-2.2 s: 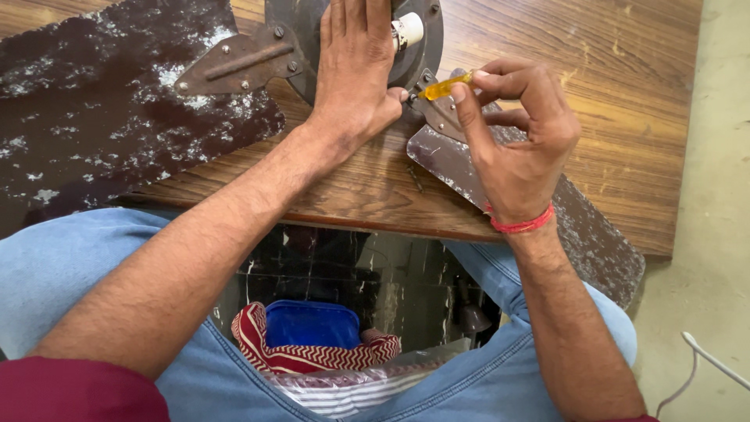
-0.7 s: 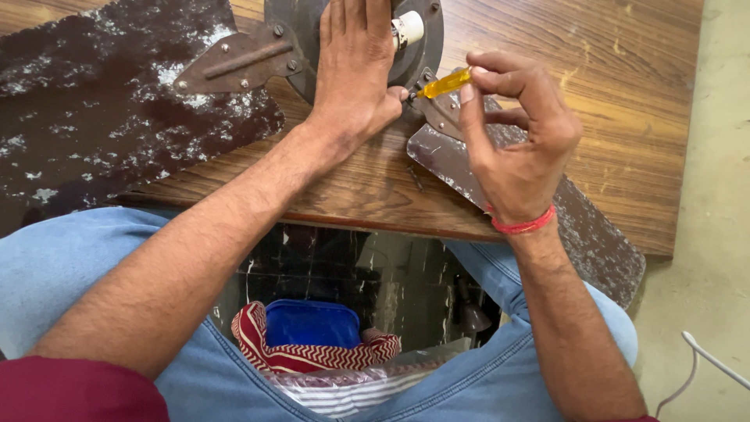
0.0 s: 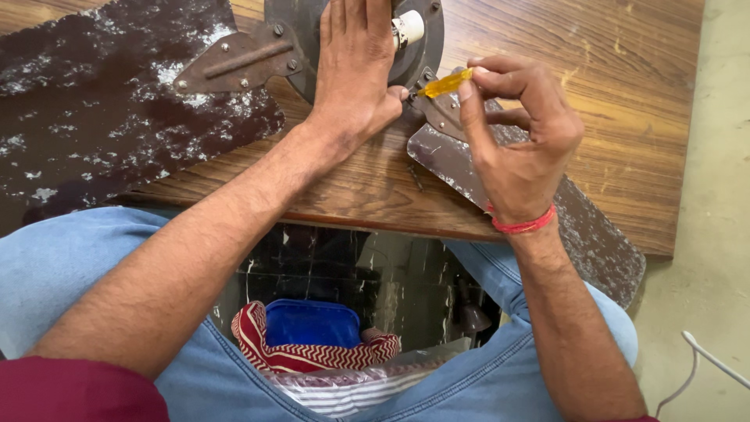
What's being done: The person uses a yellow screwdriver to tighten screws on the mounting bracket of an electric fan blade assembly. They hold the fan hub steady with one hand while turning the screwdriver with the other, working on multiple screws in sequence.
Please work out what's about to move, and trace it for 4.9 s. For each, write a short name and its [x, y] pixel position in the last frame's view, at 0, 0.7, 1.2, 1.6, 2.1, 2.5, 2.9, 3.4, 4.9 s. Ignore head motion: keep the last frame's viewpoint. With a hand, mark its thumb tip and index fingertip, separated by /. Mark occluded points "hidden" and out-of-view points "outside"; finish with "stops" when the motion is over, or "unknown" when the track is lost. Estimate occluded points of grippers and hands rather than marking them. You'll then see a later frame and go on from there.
yellow screwdriver: [443, 84] [444, 87] [444, 86] [445, 86] [444, 85] [444, 88] [446, 90] [448, 90] [397, 176]
left hand: [400, 86]/outside [402, 87]/outside [402, 85]/outside [402, 86]/outside [400, 84]/outside [402, 83]/outside [403, 84]/outside [398, 87]/outside [423, 63]/outside
right hand: [468, 83]/[476, 83] [461, 84]/[474, 91] [461, 85]/[476, 91] [467, 90]/[476, 87] [461, 87]/[476, 87] [460, 84]/[477, 82] [455, 84]/[459, 71] [455, 86]/[469, 72] [370, 174]/[381, 166]

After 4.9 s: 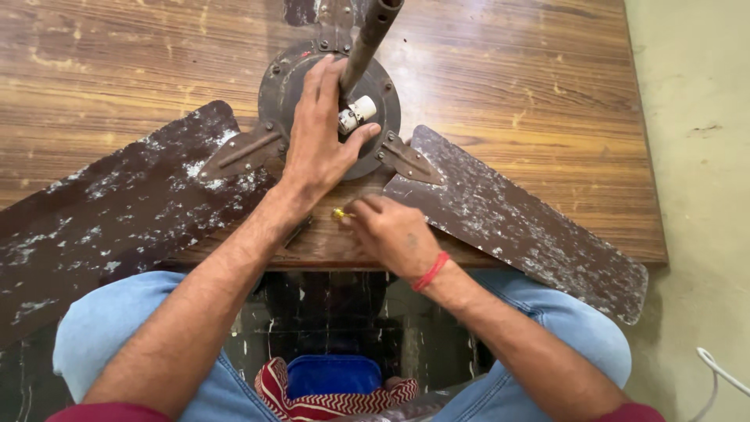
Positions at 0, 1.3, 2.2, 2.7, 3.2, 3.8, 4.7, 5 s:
yellow screwdriver: [342, 216] [384, 222] stops
dark metal hanger shackle: [299, 231] [308, 204] outside outside outside outside outside outside
long metal bolt: hidden hidden [443, 82] outside outside [418, 12] [403, 32] [394, 38]
left hand: [377, 128]/[345, 58] [305, 220]/[290, 190] outside outside outside outside outside outside
right hand: [348, 221]/[357, 214] [405, 210]/[405, 213] [433, 96]/[432, 75] outside outside [426, 21]/outside [390, 71]/[412, 52] [381, 78]/[402, 56]

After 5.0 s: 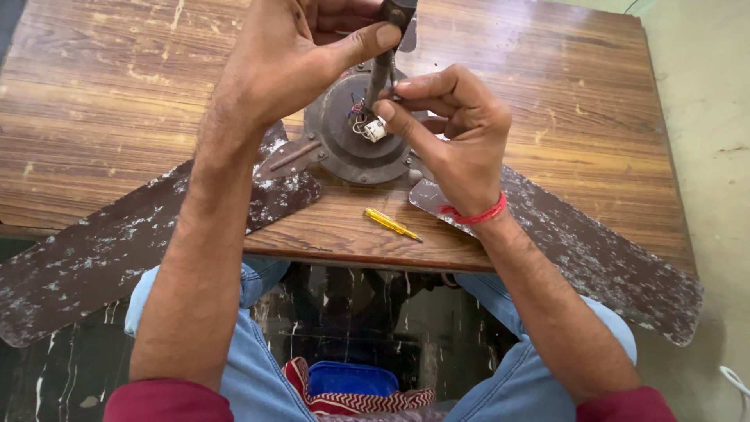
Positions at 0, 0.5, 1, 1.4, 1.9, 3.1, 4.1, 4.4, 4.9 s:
dark metal hanger shackle: [398, 14] [400, 19] [403, 21] [401, 19] [408, 21] outside outside [449, 4] [448, 7]
long metal bolt: [394, 75] [391, 74] [394, 64] [387, 60] hidden [424, 31] hidden hidden hidden
left hand: [387, 40]/[384, 6] [385, 46]/[389, 6] [396, 44]/[393, 12] [394, 42]/[389, 20] [405, 36]/[399, 9] [417, 18]/outside [415, 19]/outside [420, 20]/outside [421, 15]/[432, 4]
right hand: [389, 108]/[405, 91] [388, 104]/[398, 92] [389, 83]/[403, 74] [374, 75]/[413, 41] [392, 57]/[405, 41] [413, 34]/[427, 48] [438, 32]/[407, 49] [441, 32]/[410, 49] [430, 38]/[409, 50]

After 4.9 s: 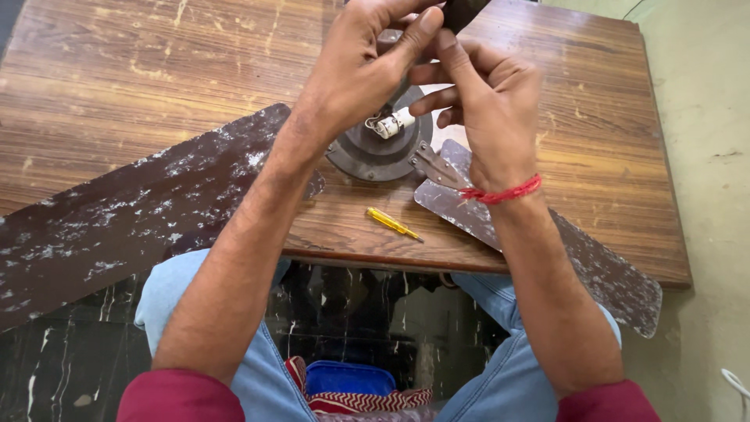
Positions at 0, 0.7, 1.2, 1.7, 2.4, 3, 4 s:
dark metal hanger shackle: [464, 11] [461, 14] [460, 15] stops
left hand: [438, 17]/[448, 7] [436, 17]/[448, 23] [433, 9]/[442, 32] [430, 7]/[440, 26] [421, 10]/[438, 22] [425, 12]/[431, 28] [392, 110]/[393, 71]
right hand: [447, 40]/[425, 51] [452, 35]/[423, 50] [455, 39]/[422, 42] [452, 40]/[434, 45] [460, 41]/[441, 40] [453, 54]/[430, 41] [394, 235]/[394, 212]

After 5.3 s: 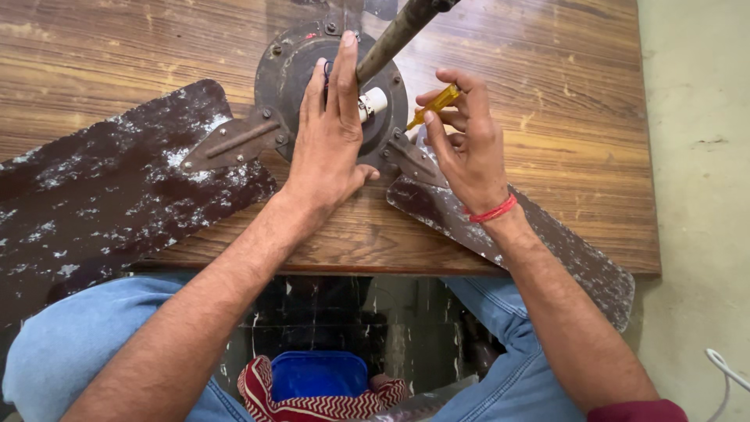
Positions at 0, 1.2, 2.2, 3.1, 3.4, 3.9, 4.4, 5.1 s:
yellow screwdriver: [434, 107] [422, 121] stops
right hand: [428, 113]/[439, 73] [430, 115]/[433, 88] [429, 111]/[437, 86] [435, 108]/[438, 98] [440, 108]/[442, 93] [443, 106]/[444, 93] [437, 107]/[441, 97] [438, 110]/[440, 101]

